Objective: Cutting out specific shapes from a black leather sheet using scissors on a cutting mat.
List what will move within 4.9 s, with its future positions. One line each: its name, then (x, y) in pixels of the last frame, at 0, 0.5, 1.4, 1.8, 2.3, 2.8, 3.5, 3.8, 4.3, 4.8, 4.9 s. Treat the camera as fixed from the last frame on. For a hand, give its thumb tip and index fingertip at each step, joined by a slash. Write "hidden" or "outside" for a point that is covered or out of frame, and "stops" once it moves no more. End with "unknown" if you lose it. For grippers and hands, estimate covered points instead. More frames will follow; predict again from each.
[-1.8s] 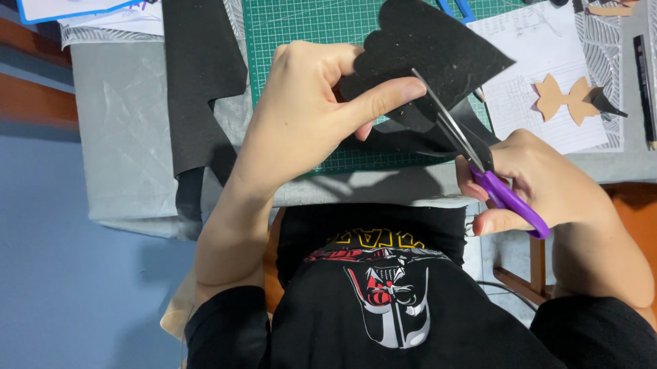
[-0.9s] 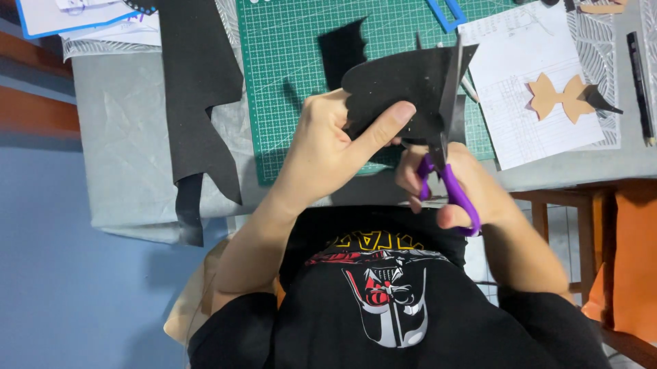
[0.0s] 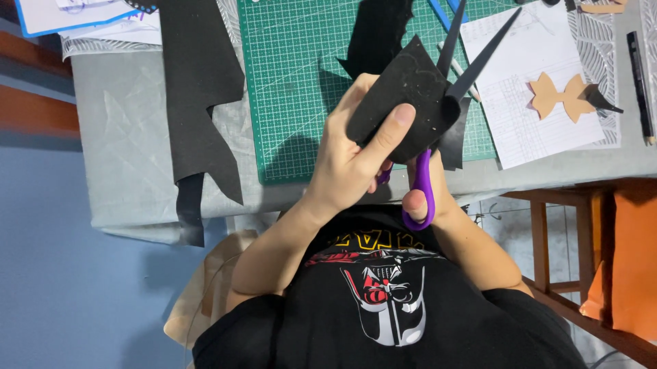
purple-handled scissors: (431, 133) (430, 134) (450, 155) (457, 160) (464, 166) (453, 157) (434, 140) (433, 141) (436, 146) (451, 155) (455, 157)
scalloped black leather piece: (403, 103) (400, 102) (399, 92) (401, 76) (401, 69) (412, 96) (419, 117) (414, 117) (401, 110) (396, 105) (396, 103)
left hand: (406, 117)/(407, 110) (401, 116)/(404, 112) (394, 102)/(399, 103) (395, 87)/(399, 81) (404, 81)/(395, 72) (410, 109)/(398, 113) (412, 119)/(420, 103) (408, 119)/(418, 102) (396, 106)/(408, 96) (395, 95)/(396, 82) (395, 94)/(393, 67)
right hand: (413, 204)/(383, 129) (416, 207)/(394, 178) (432, 223)/(435, 192) (444, 238)/(458, 203) (453, 241)/(475, 208) (455, 237)/(444, 197) (432, 212)/(377, 149) (428, 211)/(381, 161) (421, 211)/(412, 192) (436, 225)/(448, 200) (441, 228)/(457, 200)

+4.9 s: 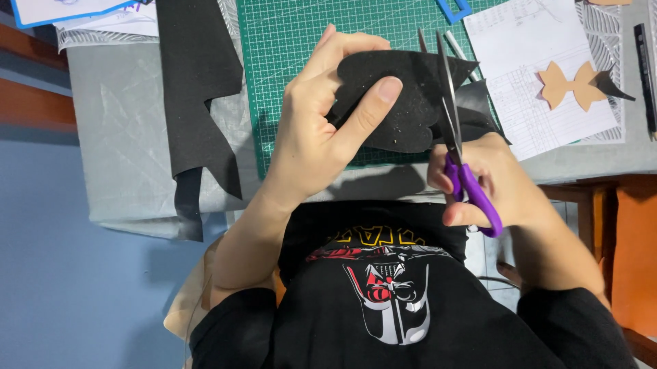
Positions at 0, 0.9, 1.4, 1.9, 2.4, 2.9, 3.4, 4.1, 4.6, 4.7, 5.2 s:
purple-handled scissors: (456, 154) (469, 160) (438, 148) (427, 151) (426, 151) (435, 154) (443, 152) (432, 144) (433, 139) (434, 138) (446, 144)
scalloped black leather piece: (395, 98) (394, 90) (412, 127) (417, 139) (416, 135) (406, 132) (390, 122) (391, 91) (383, 81) (379, 79) (373, 74)
left hand: (394, 89)/(392, 61) (404, 86)/(402, 68) (409, 126)/(407, 123) (411, 116)/(410, 124) (410, 114)/(408, 120) (411, 110)/(406, 117) (406, 97)/(398, 106) (423, 133)/(419, 126) (419, 99)/(422, 102) (416, 96)/(416, 98) (414, 100)/(408, 106)
right hand: (441, 226)/(457, 196) (461, 232)/(484, 204) (439, 219)/(398, 174) (424, 217)/(373, 161) (417, 214)/(372, 156) (420, 212)/(410, 188) (426, 216)/(440, 198) (391, 199)/(405, 186) (410, 203)/(403, 171) (408, 205)/(406, 176) (420, 216)/(433, 188)

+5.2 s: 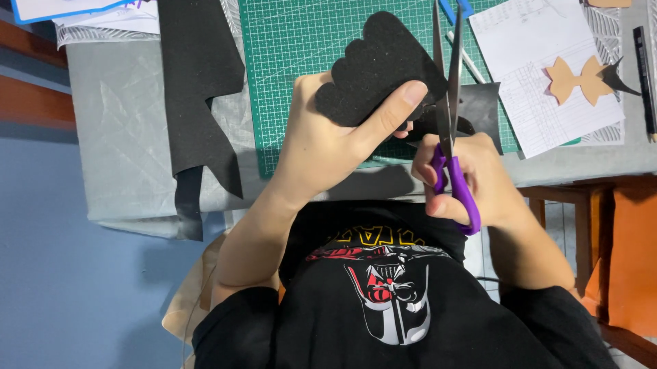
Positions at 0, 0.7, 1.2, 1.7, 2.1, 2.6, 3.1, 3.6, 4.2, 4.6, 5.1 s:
purple-handled scissors: (448, 144) (460, 146) (465, 143) (521, 153) (528, 168) (499, 165) (489, 156) (458, 130) (487, 117) (473, 128) (435, 208)
scalloped black leather piece: (378, 72) (378, 70) (367, 66) (335, 7) outside stops
black leather sheet: (472, 115) (472, 115) (472, 115) (472, 115) (472, 115) (409, 133) (390, 108) (383, 114) (389, 105) (394, 98) (399, 85)
left hand: (418, 98)/(411, 105) (415, 95)/(408, 108) (401, 92)/(394, 98) outside (348, 191)/(366, 124) (376, 181)/(392, 167) (360, 92)/(335, 142) (349, 76)/(335, 110) (282, 164)/(350, 127) (365, 145)/(375, 134) (383, 135)/(376, 114)
right hand: (422, 215)/(435, 188) (440, 217)/(463, 189) (438, 197)/(460, 184) (493, 187)/(496, 190) (491, 200)/(496, 199) (458, 196)/(472, 202) (452, 186)/(465, 191) (425, 156)/(435, 164) (434, 124)/(460, 141) (419, 137)/(447, 152) (443, 258)/(435, 244)

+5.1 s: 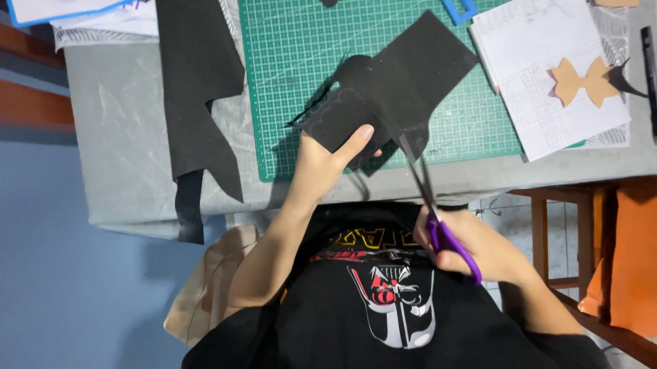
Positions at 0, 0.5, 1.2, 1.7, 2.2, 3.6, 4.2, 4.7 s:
purple-handled scissors: (431, 210) (408, 183) (407, 186) (411, 189) (414, 192) (442, 208) (444, 207) (409, 200)
black leather sheet: (390, 92) (396, 94) (401, 98) (407, 105) (404, 107) (398, 115) (395, 112) (389, 116)
left hand: (379, 137)/(371, 115) (389, 139)/(384, 121) (399, 136)/(397, 180) (398, 148)/(398, 150) (399, 151)/(397, 139) (402, 162)/(400, 142) (397, 165)/(392, 144) (363, 128)/(364, 134)
right hand: (439, 262)/(431, 247) (407, 223)/(391, 216) (395, 225)/(379, 213) (400, 224)/(385, 215) (403, 233)/(397, 223) (430, 259)/(451, 244) (425, 255)/(456, 244) (389, 244)/(409, 235)

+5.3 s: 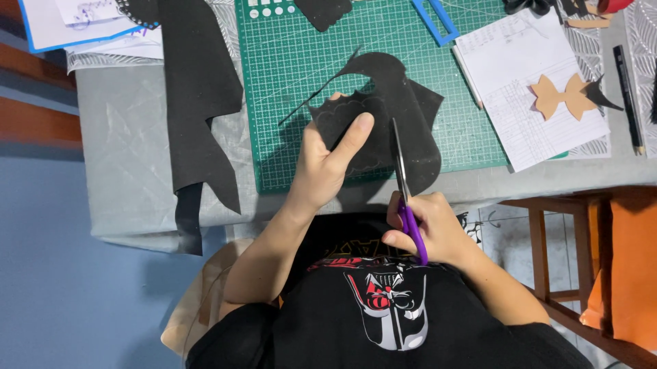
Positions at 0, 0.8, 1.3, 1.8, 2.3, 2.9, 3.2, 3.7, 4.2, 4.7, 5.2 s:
purple-handled scissors: (404, 197) (411, 195) (413, 194) (411, 197) (413, 195) (415, 195) (416, 195) (417, 192) (412, 212) (408, 187) (402, 176)
black leather sheet: (388, 121) (389, 122) (390, 121) (388, 119) (388, 121) (387, 122) (384, 122) (383, 122) (365, 83) (368, 93) (368, 93)
small black leather piece with traced outline: hidden hidden hidden hidden hidden hidden hidden hidden (341, 132) (356, 145) (359, 148)
left hand: (371, 122)/(377, 132) (377, 118)/(383, 131) (377, 120)/(385, 121) (368, 110)/(368, 118) (369, 113)/(371, 122) (370, 112)/(372, 121) (372, 112)/(369, 121) (371, 114)/(371, 125) (350, 106)/(351, 111) (369, 121)/(371, 131) (373, 126)/(375, 134)
right hand: (381, 239)/(402, 231) (388, 238)/(407, 231) (391, 234)/(411, 232) (389, 238)/(410, 235) (393, 239)/(413, 231) (394, 236)/(412, 231) (394, 236)/(415, 231) (397, 231)/(414, 226) (422, 265)/(418, 254) (418, 232)/(403, 232) (414, 218)/(398, 222)

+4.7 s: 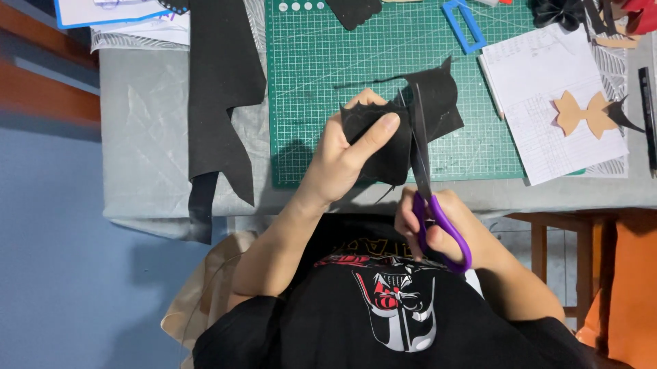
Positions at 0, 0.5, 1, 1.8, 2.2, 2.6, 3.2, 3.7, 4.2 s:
purple-handled scissors: (425, 190) (419, 179) (402, 164) (442, 124) (419, 156) (416, 169) (416, 169) (419, 170) (420, 174)
small black leather piece with traced outline: (378, 144) (381, 147) (357, 142) (364, 125) (372, 125) (382, 134) (384, 134) stops
left hand: (394, 120)/(394, 131) (397, 126)/(397, 134) (368, 117)/(366, 116) (386, 126)/(373, 141) (396, 119)/(386, 139) (406, 124)/(391, 151) (408, 129)/(398, 139) (417, 125)/(399, 149) (412, 133)/(402, 146)
right hand: (435, 236)/(415, 235) (430, 221)/(410, 224) (396, 194)/(404, 203) (392, 146)/(397, 145) (390, 204)/(386, 183) (382, 225)/(390, 197) (382, 222)/(397, 200) (384, 222)/(401, 205) (387, 219)/(406, 206)

